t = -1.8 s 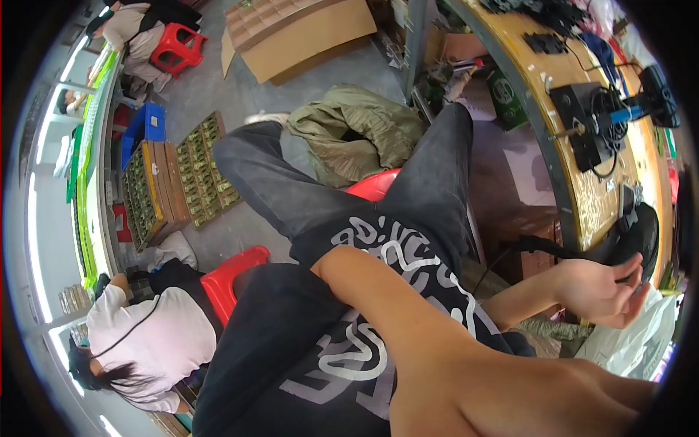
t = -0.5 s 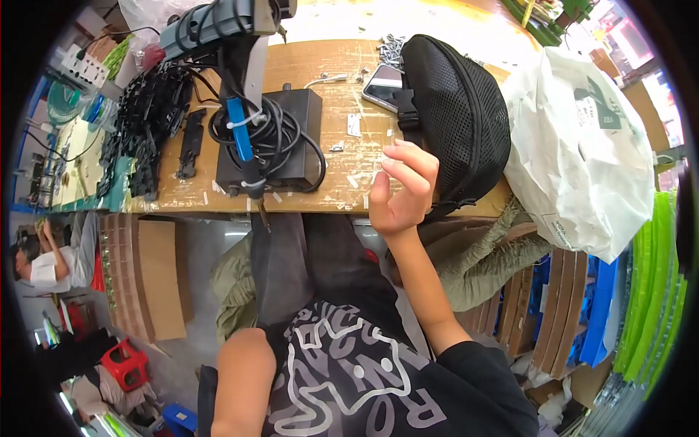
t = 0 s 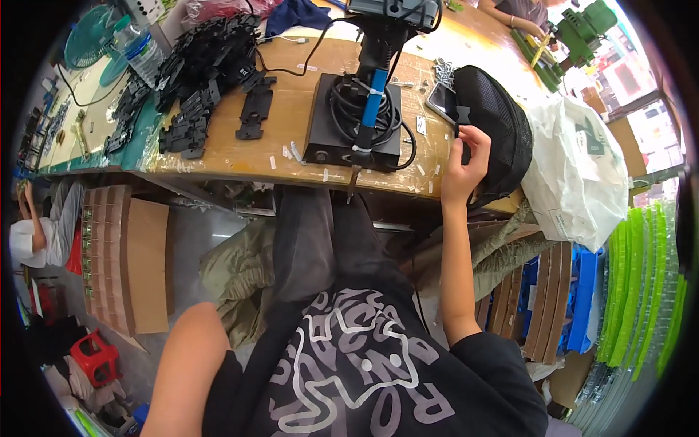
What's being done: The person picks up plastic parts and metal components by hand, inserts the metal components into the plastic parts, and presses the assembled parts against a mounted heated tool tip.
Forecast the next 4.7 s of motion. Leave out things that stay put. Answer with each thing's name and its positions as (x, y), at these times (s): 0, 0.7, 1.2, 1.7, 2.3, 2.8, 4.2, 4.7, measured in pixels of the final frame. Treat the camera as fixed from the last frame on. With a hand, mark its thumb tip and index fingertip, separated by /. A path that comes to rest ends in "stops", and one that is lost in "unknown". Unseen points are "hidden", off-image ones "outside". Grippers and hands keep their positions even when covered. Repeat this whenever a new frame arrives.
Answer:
black mesh waist bag: (495, 131) (481, 130) (488, 134) (589, 218) (585, 371) (602, 302) hidden (605, 292)
black plastic toy car chassis: hidden hidden hidden hidden hidden hidden (188, 41) (158, 45)
right hand: (459, 140)/(464, 132) (490, 104)/(513, 106) (511, 106)/(522, 113) (625, 230)/(624, 249) (606, 372)/(600, 381) (616, 304)/(620, 304) (607, 221)/(607, 213) (464, 89)/(465, 85)

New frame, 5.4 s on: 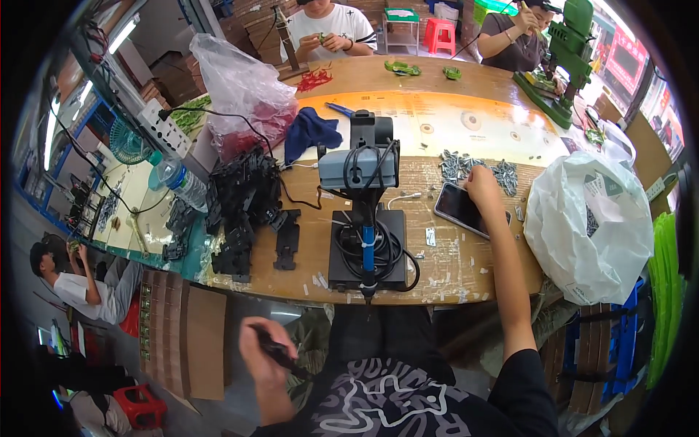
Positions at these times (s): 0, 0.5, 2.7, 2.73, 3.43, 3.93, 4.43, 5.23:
black plastic toy car chassis: (280, 352) (398, 365) (302, 291) (273, 280) (410, 347) (409, 353) (393, 365) (362, 362)
small silver metal piece: hidden (480, 210) hidden hidden (429, 336) (422, 339) (402, 352) (369, 331)
left hand: (243, 328)/(264, 323) (411, 362)/(407, 336) (260, 327)/(192, 294) (259, 329)/(192, 298) (417, 358)/(415, 337) (418, 363)/(419, 340) (398, 371)/(397, 355) (363, 344)/(366, 339)
right hand: (470, 183)/(473, 181) (485, 205)/(485, 201) (463, 312)/(468, 306) (462, 313)/(468, 307) (432, 341)/(438, 329) (427, 342)/(431, 336) (408, 354)/(407, 348) (380, 354)/(384, 331)

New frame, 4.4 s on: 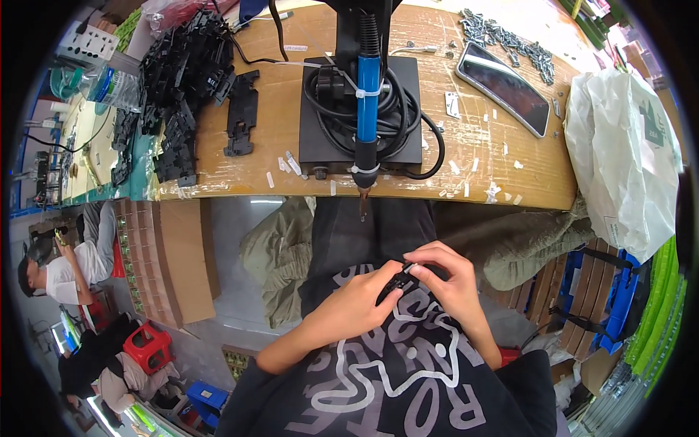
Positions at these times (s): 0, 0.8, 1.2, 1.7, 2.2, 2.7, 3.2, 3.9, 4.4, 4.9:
black plastic toy car chassis: (395, 285) (354, 278) (355, 273) (357, 272) (355, 274) (351, 273) (356, 267) stops
small silver metal piece: (407, 267) (361, 234) (359, 221) (363, 220) (362, 219) hidden hidden hidden hidden hidden
left hand: (402, 293)/(400, 270) (354, 253)/(357, 246) (350, 241)/(350, 233) (353, 239)/(354, 231) (350, 237)/(356, 230) (351, 237)/(361, 234) (350, 230)/(353, 224) stops
right hand: (415, 270)/(414, 262) (378, 269)/(382, 235) (371, 295)/(371, 264) (374, 296)/(373, 263) (364, 299)/(369, 262) (352, 298)/(369, 263) (370, 289)/(371, 255) (368, 293)/(369, 258) (372, 291)/(372, 258) (375, 293)/(374, 259)

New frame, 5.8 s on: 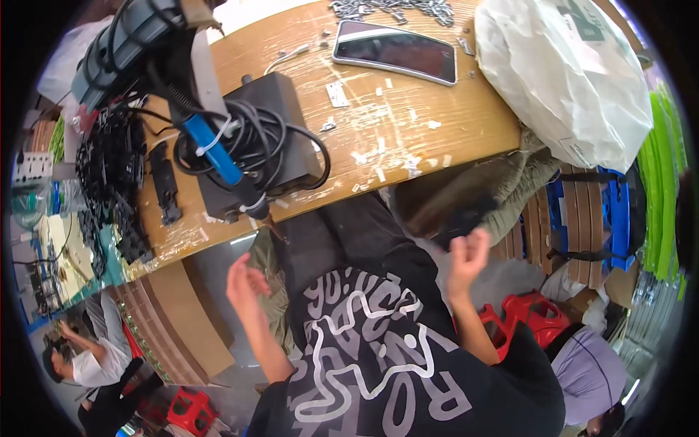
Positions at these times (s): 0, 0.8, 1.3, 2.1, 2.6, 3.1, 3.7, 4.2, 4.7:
black plastic toy car chassis: (164, 182) (164, 182) (164, 182) (145, 242) (185, 251) (221, 313) (305, 302) (327, 287) (339, 276)
small silver metal piece: hidden hidden hidden hidden (401, 119) (378, 130) (401, 126) (405, 127) (355, 262)
left hand: (240, 265)/(250, 256) (173, 277)/(176, 269) (185, 198)/(154, 197) (160, 270)/(162, 262) (208, 284)/(195, 275) (227, 321)/(216, 287) (309, 304)/(295, 284) (332, 280)/(325, 262) (349, 281)/(338, 251)
right hand: (458, 240)/(468, 231) (504, 136)/(509, 124) (407, 22)/(408, 15) (428, 25)/(430, 11) (406, 105)/(418, 88) (383, 128)/(393, 117) (413, 129)/(416, 117) (411, 139)/(410, 129) (364, 264)/(370, 253)

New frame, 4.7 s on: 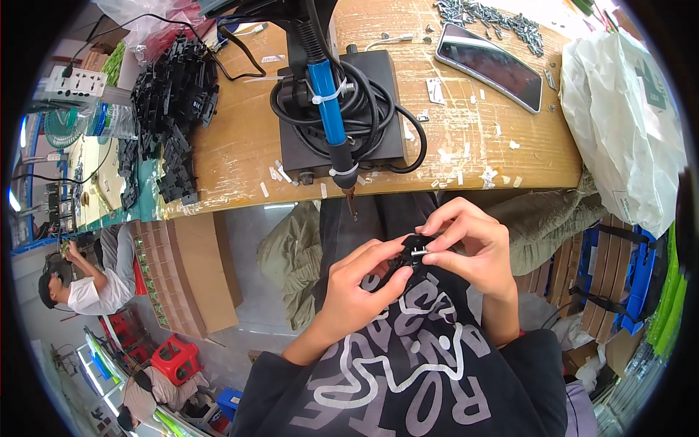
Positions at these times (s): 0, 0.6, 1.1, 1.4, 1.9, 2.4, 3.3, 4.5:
black plastic toy car chassis: (402, 263) (403, 277) (392, 299) (367, 308) (360, 271) (359, 269) (358, 264) (355, 260)
small silver metal piece: (419, 253) (422, 261) (419, 277) (395, 255) (359, 222) (358, 220) (359, 222) hidden
left hand: (405, 270)/(404, 239) (407, 283)/(414, 255) (400, 289)/(405, 271) (383, 281)/(398, 281) (353, 240)/(355, 236) (355, 238)/(356, 234) (352, 238)/(351, 232) (354, 235)/(345, 228)
right hand: (427, 257)/(436, 248) (430, 263)/(436, 254) (428, 275)/(424, 267) (407, 273)/(401, 270) (384, 292)/(376, 267) (384, 295)/(375, 267) (383, 287)/(374, 260) (378, 282)/(367, 256)

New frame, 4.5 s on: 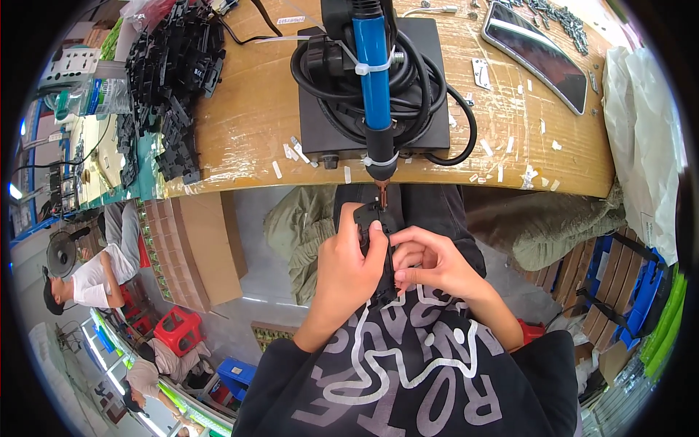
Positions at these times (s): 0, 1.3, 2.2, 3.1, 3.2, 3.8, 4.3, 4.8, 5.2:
black plastic toy car chassis: hidden (179, 149) (187, 158) (207, 200) (204, 215) (380, 313) (426, 293) (420, 283) (417, 281)
small silver metal piece: hidden hidden hidden (611, 126) (608, 166) (455, 304) (480, 270) (457, 258) (454, 254)
left hand: (377, 225)/(368, 216) (201, 176)/(174, 181) (161, 196)/(164, 185) (163, 236)/(164, 221) (163, 257)/(160, 240) (287, 335)/(307, 270) (405, 317)/(424, 268) (404, 307)/(427, 264) (401, 303)/(425, 262)
right hand: (398, 277)/(389, 247) (598, 233)/(609, 233) (535, 23)/(540, 20) (612, 128)/(618, 127) (609, 171)/(615, 172) (458, 310)/(469, 289) (476, 280)/(487, 262) (458, 267)/(473, 256) (454, 259)/(469, 254)

